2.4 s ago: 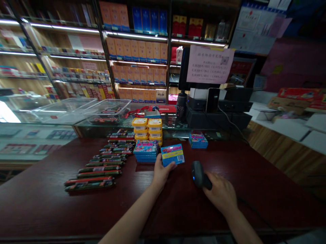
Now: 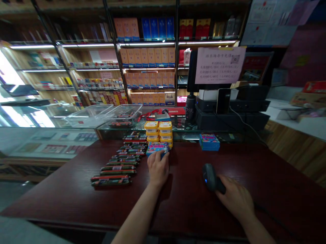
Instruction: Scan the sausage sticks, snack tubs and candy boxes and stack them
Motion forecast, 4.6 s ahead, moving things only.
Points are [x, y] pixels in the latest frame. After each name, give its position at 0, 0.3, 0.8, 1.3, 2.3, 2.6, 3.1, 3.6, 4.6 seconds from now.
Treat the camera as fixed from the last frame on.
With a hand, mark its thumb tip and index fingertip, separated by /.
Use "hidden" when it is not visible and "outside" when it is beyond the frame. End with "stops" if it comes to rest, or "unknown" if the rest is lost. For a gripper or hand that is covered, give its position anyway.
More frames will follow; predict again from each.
black handheld barcode scanner: [212, 179] [212, 179] [212, 179] [212, 179] [201, 181] [204, 180] [212, 181] [211, 180] [210, 178]
blue and pink candy box: [157, 147] [158, 148] [161, 151] [162, 148] [168, 152] [167, 152] [171, 153] [195, 141] [209, 135]
left hand: [166, 159]/[169, 153] [164, 160]/[162, 150] [159, 161]/[164, 154] [161, 154]/[158, 150] [166, 157]/[163, 154] [166, 157]/[162, 155] [172, 160]/[166, 155] [191, 146]/[193, 142] [203, 139]/[205, 138]
right hand: [220, 187]/[216, 177] [220, 188]/[216, 178] [219, 188]/[217, 178] [220, 189]/[216, 178] [198, 192]/[196, 181] [202, 190]/[200, 179] [220, 189]/[215, 178] stops

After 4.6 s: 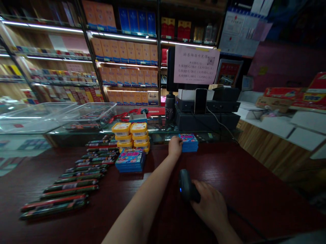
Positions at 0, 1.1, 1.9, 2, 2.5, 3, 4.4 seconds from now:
black handheld barcode scanner: [187, 186] [188, 189] [189, 187] [188, 185] [176, 193] [182, 190] [186, 190]
blue and pink candy box: [130, 156] [135, 156] [138, 155] [138, 155] [138, 157] [137, 157] [189, 138]
left hand: [182, 143]/[184, 141] [141, 169]/[136, 161] [129, 162]/[128, 160] [129, 162]/[128, 160] [129, 163]/[129, 161] [132, 163]/[129, 159] [188, 143]/[189, 143]
right hand: [196, 197]/[191, 184] [196, 198]/[193, 186] [194, 196]/[192, 186] [189, 196]/[189, 185] [169, 208]/[170, 195] [181, 203]/[181, 189] [198, 198]/[191, 186]

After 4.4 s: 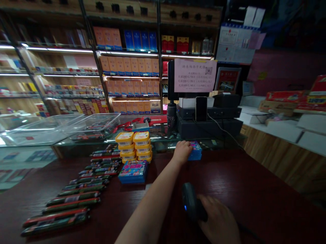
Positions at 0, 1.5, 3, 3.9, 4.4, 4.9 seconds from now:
black handheld barcode scanner: [192, 203] [194, 205] [189, 210] [193, 203] stops
blue and pink candy box: [133, 168] [135, 171] [147, 168] [150, 168] [188, 147] [193, 145]
left hand: [192, 151]/[193, 151] [145, 181]/[136, 168] [148, 176]/[145, 171] [149, 177]/[147, 173] [178, 154]/[181, 151] [193, 151]/[190, 146]
right hand: [205, 213]/[197, 199] [204, 214]/[198, 203] [184, 227]/[184, 211] [202, 212]/[197, 201] [201, 213]/[196, 200] [200, 212]/[194, 200]

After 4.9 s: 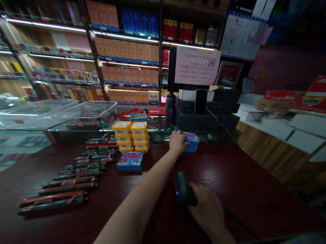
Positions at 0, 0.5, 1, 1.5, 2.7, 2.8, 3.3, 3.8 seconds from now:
blue and pink candy box: [131, 159] [131, 159] [131, 159] [137, 160] [149, 157] [150, 157] [150, 157] [156, 152]
left hand: [189, 143]/[187, 138] [185, 140]/[185, 139] [164, 155]/[166, 154] [140, 171]/[143, 162] [147, 166]/[144, 160] [147, 166]/[145, 160] [149, 166]/[144, 161] [148, 162]/[148, 159]
right hand: [192, 197]/[187, 187] [193, 198]/[188, 186] [194, 200]/[189, 188] [193, 200]/[189, 190] [179, 208]/[180, 197] [179, 209]/[179, 198] [193, 199]/[192, 190] [192, 197]/[189, 188]

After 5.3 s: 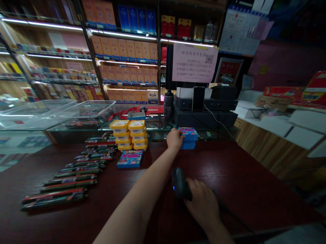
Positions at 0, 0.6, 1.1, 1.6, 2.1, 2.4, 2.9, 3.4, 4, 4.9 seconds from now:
blue and pink candy box: [130, 158] [130, 158] [133, 160] [147, 153] [149, 155] [149, 155] [147, 156] [163, 137] [189, 132] [187, 131]
left hand: [184, 136]/[182, 133] [146, 164]/[143, 153] [140, 164]/[139, 162] [140, 159]/[139, 159] [143, 161]/[141, 160] [143, 162]/[141, 160] [147, 163]/[140, 159] [158, 146]/[155, 144] [191, 139]/[189, 136] [172, 148]/[175, 144]
right hand: [190, 195]/[185, 183] [190, 196]/[186, 185] [190, 196]/[187, 186] [188, 196]/[186, 183] [173, 204]/[175, 193] [172, 205]/[175, 195] [189, 194]/[186, 184] [188, 195]/[185, 183] [189, 194]/[184, 183] [189, 197]/[184, 185]

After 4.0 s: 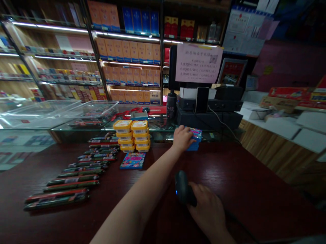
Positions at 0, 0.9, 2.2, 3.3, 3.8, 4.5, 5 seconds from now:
blue and pink candy box: [133, 161] [133, 161] [150, 154] [150, 157] [153, 160] [192, 132] [190, 130]
left hand: [195, 140]/[193, 137] [175, 149]/[178, 145] [144, 159]/[143, 153] [149, 164]/[146, 156] [153, 164]/[146, 159] [187, 133]/[192, 130] [186, 134]/[185, 131]
right hand: [193, 198]/[188, 186] [193, 201]/[188, 187] [192, 201]/[189, 189] [181, 203]/[184, 190] [192, 199]/[189, 188] stops

